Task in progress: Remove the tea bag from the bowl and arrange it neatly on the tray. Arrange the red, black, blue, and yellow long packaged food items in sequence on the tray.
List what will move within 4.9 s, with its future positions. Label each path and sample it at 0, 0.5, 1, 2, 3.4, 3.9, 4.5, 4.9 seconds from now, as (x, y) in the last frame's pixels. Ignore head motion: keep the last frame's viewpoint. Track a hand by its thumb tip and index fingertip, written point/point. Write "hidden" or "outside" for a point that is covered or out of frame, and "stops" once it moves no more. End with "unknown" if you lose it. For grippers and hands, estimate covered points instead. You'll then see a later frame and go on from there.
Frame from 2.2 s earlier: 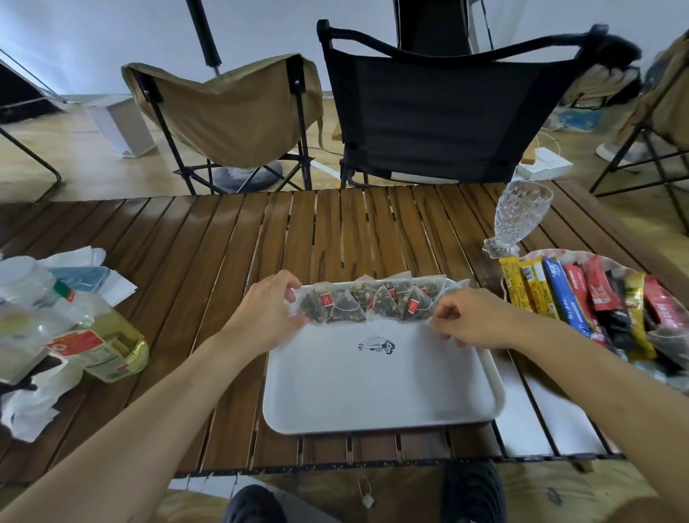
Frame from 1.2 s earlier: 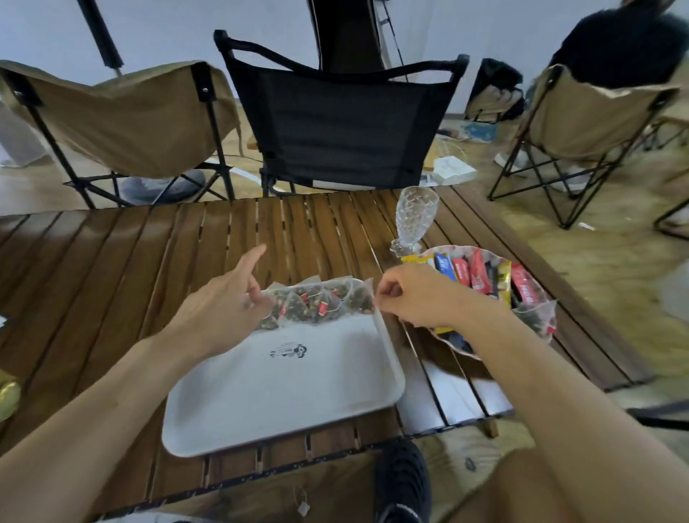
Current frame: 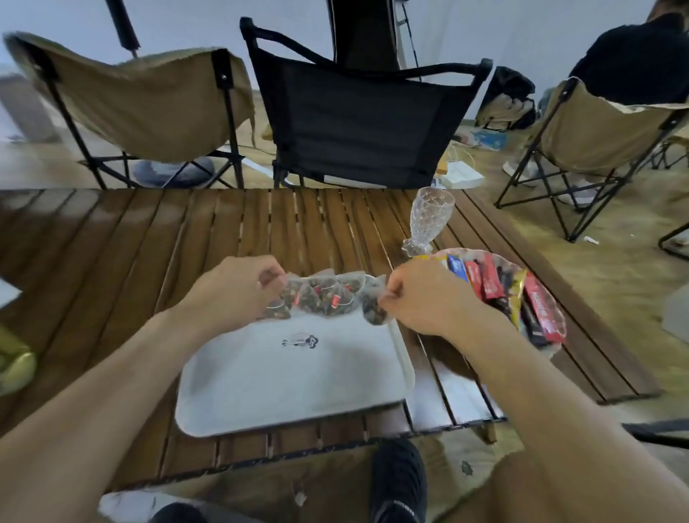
pyramid tea bag with red tag: (374, 302) (222, 336) (207, 336) (215, 307) (219, 304) (212, 297) stops
left hand: (286, 276)/(284, 284) (192, 341)/(198, 320) (201, 340)/(195, 329) (224, 315)/(216, 286) (240, 305)/(225, 268) (318, 272)/(316, 260) (340, 285)/(342, 267) (323, 284)/(330, 270)
right hand: (387, 295)/(394, 303) (248, 310)/(255, 323) (287, 317)/(280, 324) (351, 311)/(348, 325) (350, 319)/(340, 316) (453, 275)/(455, 285) (485, 281)/(493, 287) (487, 291)/(494, 295)

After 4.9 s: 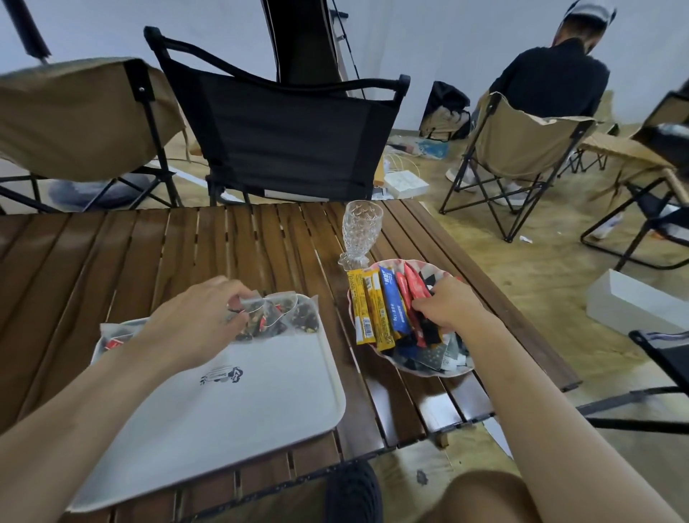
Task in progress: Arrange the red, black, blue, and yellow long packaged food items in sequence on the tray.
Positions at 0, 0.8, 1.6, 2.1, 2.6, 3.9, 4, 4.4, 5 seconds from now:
red stick packet: (416, 283) (412, 282) (396, 237) (174, 365) (150, 384) (128, 418) (130, 420) (100, 436) (115, 420)
red stick packet: (407, 301) (415, 317) (383, 276) (203, 402) (183, 403) (198, 406) (187, 409) (165, 416) (150, 422)
black stick packet: hidden hidden (378, 235) (152, 380) (150, 407) (239, 389) (229, 392) (212, 401) (200, 405)
left hand: (247, 309)/(255, 294) (231, 305)/(236, 293) (183, 299)/(189, 288) (130, 345)/(151, 343) (141, 369)/(142, 375) (145, 402)/(117, 423) (155, 407)/(130, 421) (120, 422)/(99, 441) (125, 405)/(100, 432)
right hand: (421, 301)/(427, 304) (411, 298)/(425, 293) (390, 250)/(392, 266) (188, 383)/(195, 379) (196, 387)/(214, 397) (213, 380)/(222, 400) (204, 383)/(212, 405) (187, 392)/(195, 412) (173, 397)/(180, 417)

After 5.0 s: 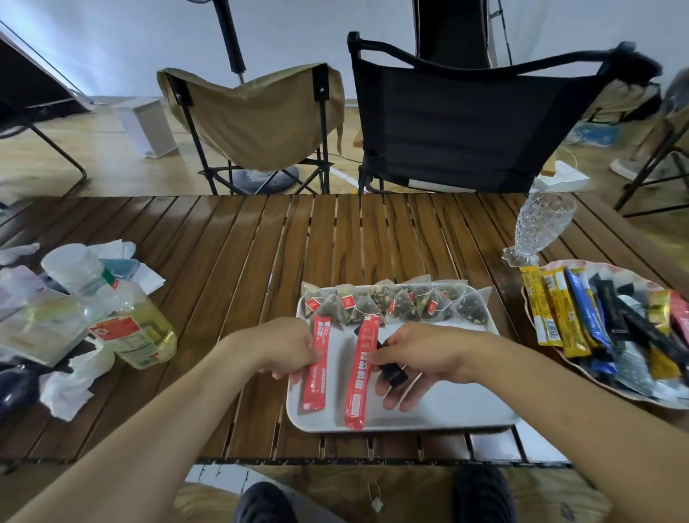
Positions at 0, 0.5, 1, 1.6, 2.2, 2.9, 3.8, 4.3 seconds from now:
red stick packet: (318, 363) (301, 363) (306, 367) (305, 367) (313, 358) (313, 357) (321, 340) (321, 340)
red stick packet: (362, 371) (336, 365) (328, 367) (326, 364) (332, 356) (333, 354) (336, 365) (336, 365)
black stick packet: (389, 368) (364, 362) (354, 353) (367, 365) (375, 361) (348, 354) (348, 358) (348, 360)
black stick packet: (652, 331) (652, 331) (652, 331) (652, 331) (652, 331) (652, 331) (669, 341) (638, 336)
left hand: (322, 353)/(302, 370) (310, 352)/(294, 368) (331, 348)/(304, 363) (331, 345)/(307, 345) (336, 342)/(317, 341) (339, 339)/(319, 337) (453, 296)/(428, 316) (430, 294)/(409, 313)
right hand: (370, 355)/(370, 374) (342, 350)/(347, 365) (350, 348)/(356, 374) (363, 361)/(378, 372) (369, 355)/(389, 370) (342, 343)/(355, 348) (624, 302)/(642, 301) (605, 313)/(627, 326)

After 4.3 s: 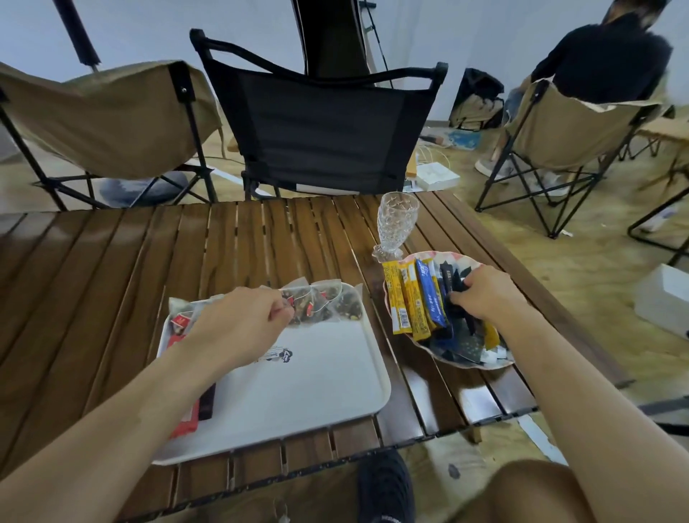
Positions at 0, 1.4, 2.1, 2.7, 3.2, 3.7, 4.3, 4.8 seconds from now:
red stick packet: (174, 343) (174, 343) (174, 343) (152, 396) (151, 394) (150, 395) (152, 418) (152, 418)
red stick packet: (188, 421) (188, 421) (188, 421) (173, 387) (173, 382) (176, 381) (180, 396) (180, 396)
black stick packet: (207, 402) (207, 402) (207, 402) (207, 402) (198, 384) (198, 381) (198, 397) (198, 397)
black stick packet: (452, 291) (264, 364) (218, 380) (218, 380) (214, 380) (211, 379) (208, 394) (208, 394)
black stick packet: (469, 312) (282, 369) (249, 375) (218, 380) (215, 378) (218, 377) (219, 391) (219, 391)
left hand: (289, 301)/(270, 324) (188, 338)/(165, 357) (196, 360)/(164, 371) (192, 388)/(176, 368) (182, 408)/(174, 365) (189, 403)/(175, 383) (229, 341)/(208, 355) (295, 323)/(275, 335)
right hand: (450, 295)/(466, 304) (265, 360)/(284, 370) (237, 347)/(253, 366) (229, 381)/(245, 372) (223, 384)/(240, 372) (214, 378)/(234, 370) (279, 341)/(295, 349) (400, 297)/(436, 281)

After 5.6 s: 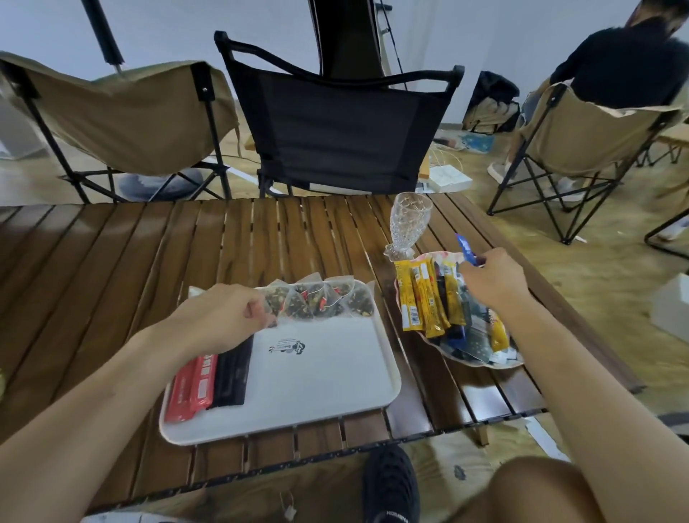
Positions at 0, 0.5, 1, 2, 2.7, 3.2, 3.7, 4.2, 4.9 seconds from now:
blue stick packet: (468, 252) (341, 288) (209, 360) (180, 363) (185, 358) stops
red stick packet: (513, 301) (513, 301) (513, 301) (513, 301) (513, 301) (513, 301) (519, 313) (525, 270) (321, 288)
left hand: (274, 315)/(257, 326) (200, 323)/(186, 335) (197, 303)/(192, 322) (200, 350)/(180, 350) (239, 315)/(218, 331) (352, 301)/(334, 317) (366, 308)/(348, 324) (332, 304)/(318, 319) (216, 301)/(202, 303)
right hand: (468, 267)/(473, 271) (342, 275)/(340, 285) (202, 348)/(208, 341) (206, 357)/(217, 366) (295, 342)/(307, 353) (433, 292)/(438, 303) (509, 305)/(521, 311) (531, 271)/(525, 289) (319, 278)/(321, 294)

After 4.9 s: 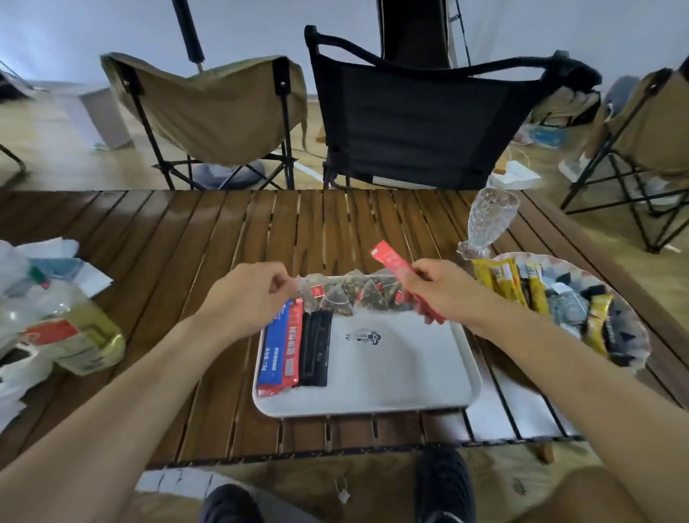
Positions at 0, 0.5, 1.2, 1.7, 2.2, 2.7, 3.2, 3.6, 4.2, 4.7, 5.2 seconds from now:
red stick packet: (408, 281) (321, 320) (293, 335) (289, 340) (300, 314) stops
yellow stick packet: (537, 289) (537, 289) (537, 289) (537, 289) (537, 289) (537, 289) (546, 289) (547, 270) stops
bunch of black stick packets: hidden hidden hidden hidden hidden hidden (529, 301) (529, 292) (533, 310) (534, 306) (545, 308)
left hand: (301, 286)/(287, 287) (297, 285)/(294, 291) (283, 289)/(268, 291) (291, 326)/(275, 322) (302, 309)/(287, 309) (389, 299)/(374, 310) (432, 303)/(415, 316) (424, 303)/(408, 315) (409, 298)/(396, 312) (403, 298)/(388, 311) (401, 298)/(385, 311)
right hand: (401, 272)/(402, 287) (308, 309)/(310, 318) (294, 331)/(303, 329) (296, 337)/(308, 332) (323, 321)/(329, 328) (476, 305)/(481, 310) (549, 314)/(560, 316) (526, 303)/(551, 304) (533, 304)/(556, 303) (540, 315)/(549, 310) (535, 313)/(563, 318)

